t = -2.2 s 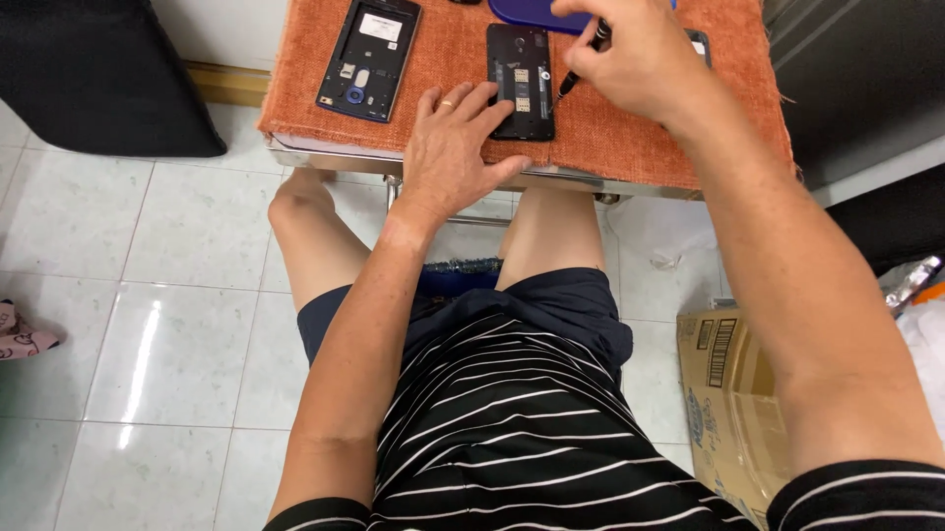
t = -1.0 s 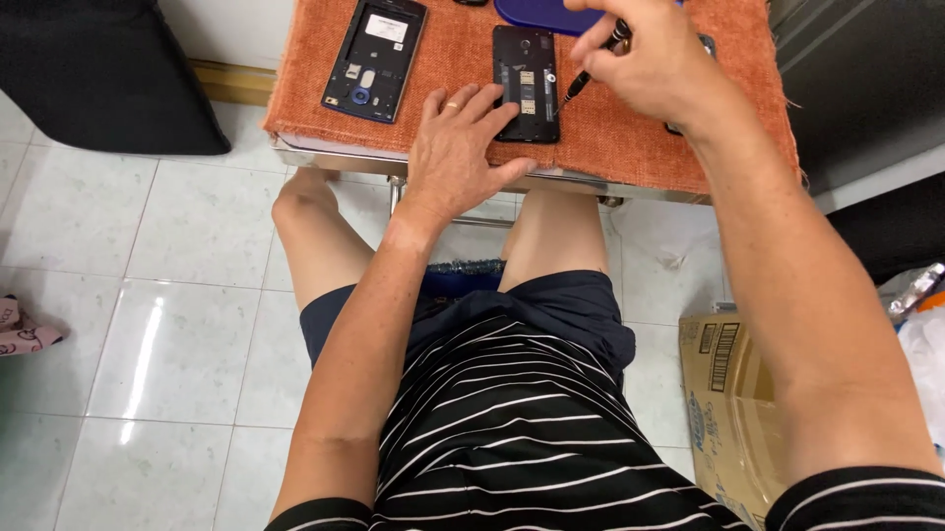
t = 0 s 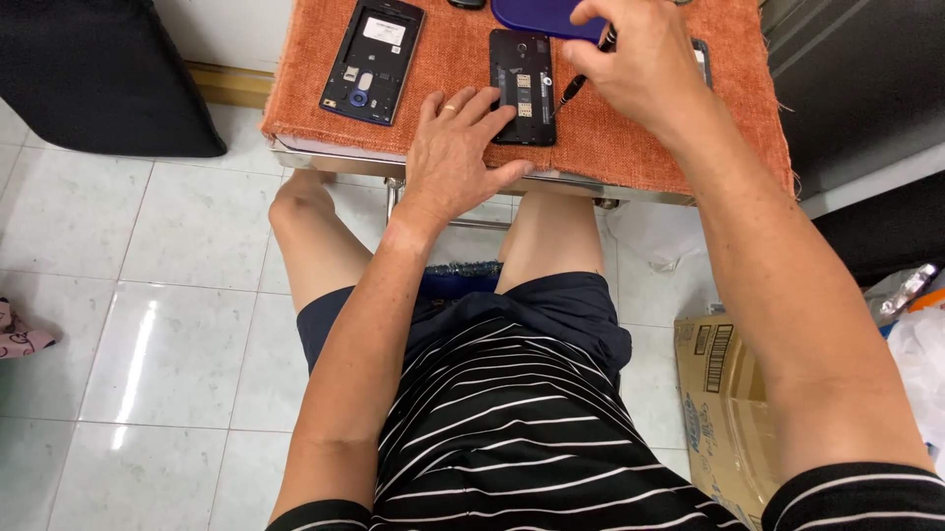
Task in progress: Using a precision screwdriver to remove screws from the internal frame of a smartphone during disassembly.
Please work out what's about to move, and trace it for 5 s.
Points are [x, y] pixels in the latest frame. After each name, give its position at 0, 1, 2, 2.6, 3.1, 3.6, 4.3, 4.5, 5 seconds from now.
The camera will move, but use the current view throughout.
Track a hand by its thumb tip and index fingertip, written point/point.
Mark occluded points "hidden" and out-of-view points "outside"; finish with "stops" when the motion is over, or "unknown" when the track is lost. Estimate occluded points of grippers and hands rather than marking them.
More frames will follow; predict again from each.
right hand: [569, 45]/[578, 31] [585, 55]/[559, 3] [577, 44]/[566, 14] [581, 46]/[569, 16] [588, 61]/[554, 10] [578, 50]/[596, 67] [572, 53]/[569, 19] [580, 57]/[558, 4] [578, 45]/[550, 24]

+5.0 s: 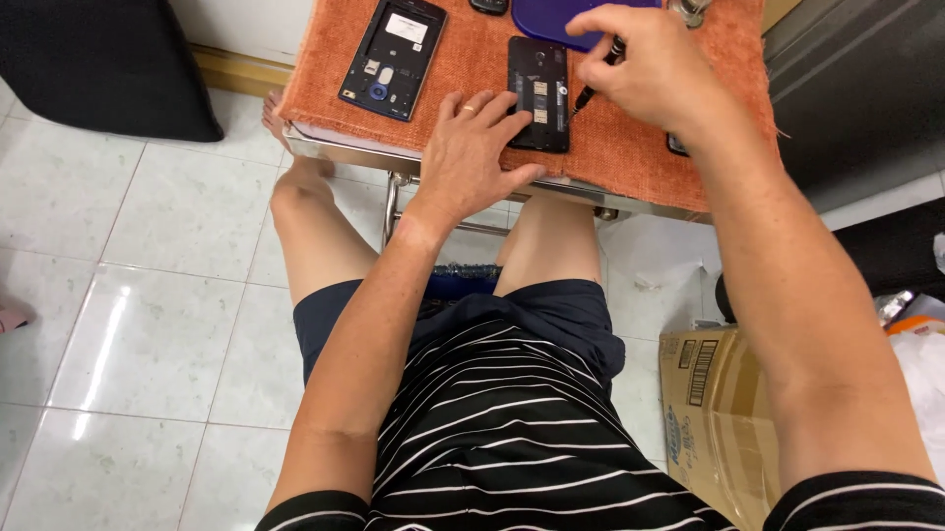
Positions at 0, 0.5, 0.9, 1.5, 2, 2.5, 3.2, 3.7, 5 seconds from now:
right hand: [597, 55]/[571, 33] [598, 51]/[577, 29] [602, 51]/[579, 23] [591, 59]/[606, 75] [607, 69]/[583, 26] [603, 71]/[586, 36] [592, 77]/[580, 2] [590, 68]/[600, 38] [595, 86]/[568, 41]

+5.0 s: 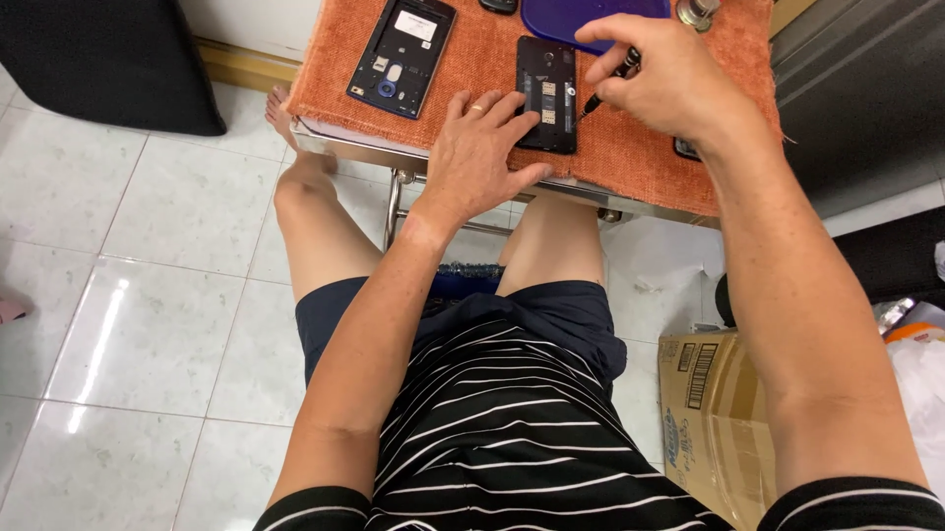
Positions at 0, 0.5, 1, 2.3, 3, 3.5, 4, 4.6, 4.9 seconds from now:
right hand: [605, 86]/[579, 41] [598, 63]/[598, 45] [596, 68]/[596, 53] [604, 66]/[606, 54] [599, 75]/[598, 51] [589, 67]/[619, 94] [606, 72]/[577, 17] [599, 60]/[597, 30] [600, 70]/[589, 11]

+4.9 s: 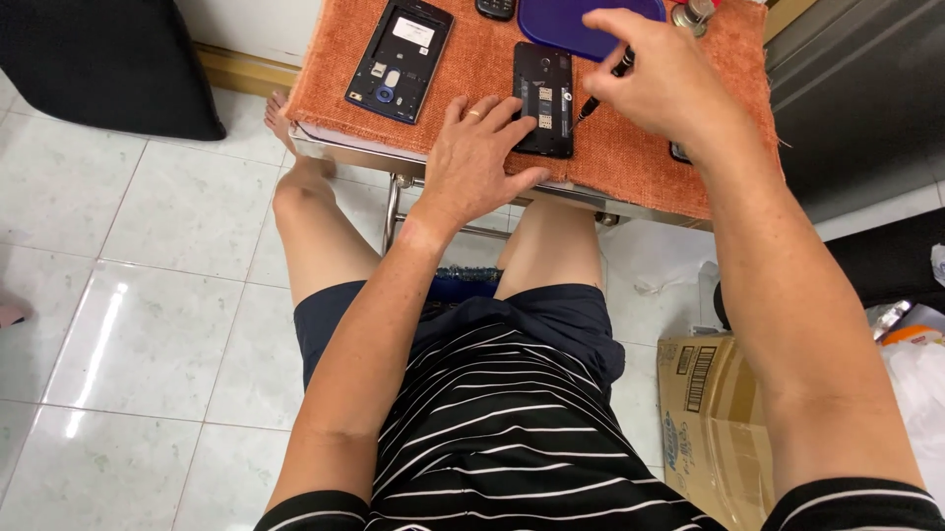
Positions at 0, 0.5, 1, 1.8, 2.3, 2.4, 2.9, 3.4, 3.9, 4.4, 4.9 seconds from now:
right hand: [598, 76]/[586, 18] [590, 72]/[619, 90] [596, 79]/[599, 53] [598, 89]/[572, 32] [590, 76]/[581, 49] [591, 71]/[589, 47] [604, 86]/[583, 21] [587, 82]/[596, 64] [592, 85]/[586, 84] [590, 66]/[583, 56] [607, 95]/[572, 35]

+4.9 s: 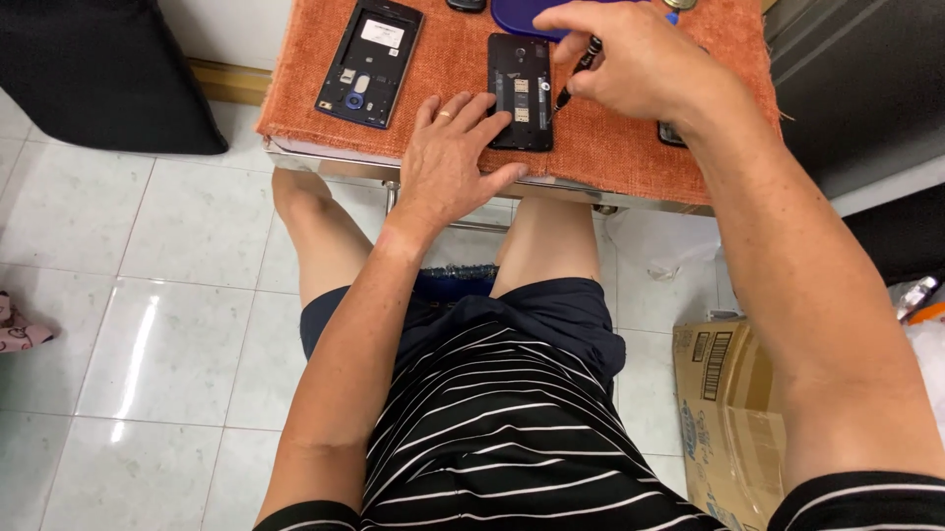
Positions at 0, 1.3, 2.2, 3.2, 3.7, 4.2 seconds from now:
right hand: [581, 83]/[539, 23] [558, 55]/[547, 43] [574, 80]/[537, 34] [584, 51]/[541, 26] [554, 53]/[550, 34] [581, 55]/[538, 18]

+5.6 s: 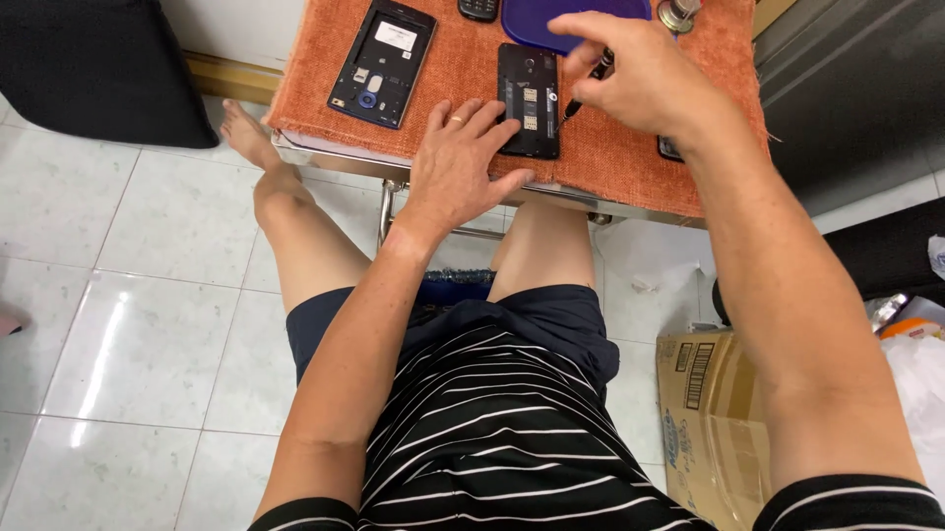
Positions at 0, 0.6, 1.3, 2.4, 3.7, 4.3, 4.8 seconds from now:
right hand: [580, 89]/[554, 31] [571, 60]/[572, 48] [579, 61]/[541, 31] [605, 68]/[589, 84] [582, 98]/[553, 30] [575, 61]/[591, 33] [591, 65]/[583, 55]

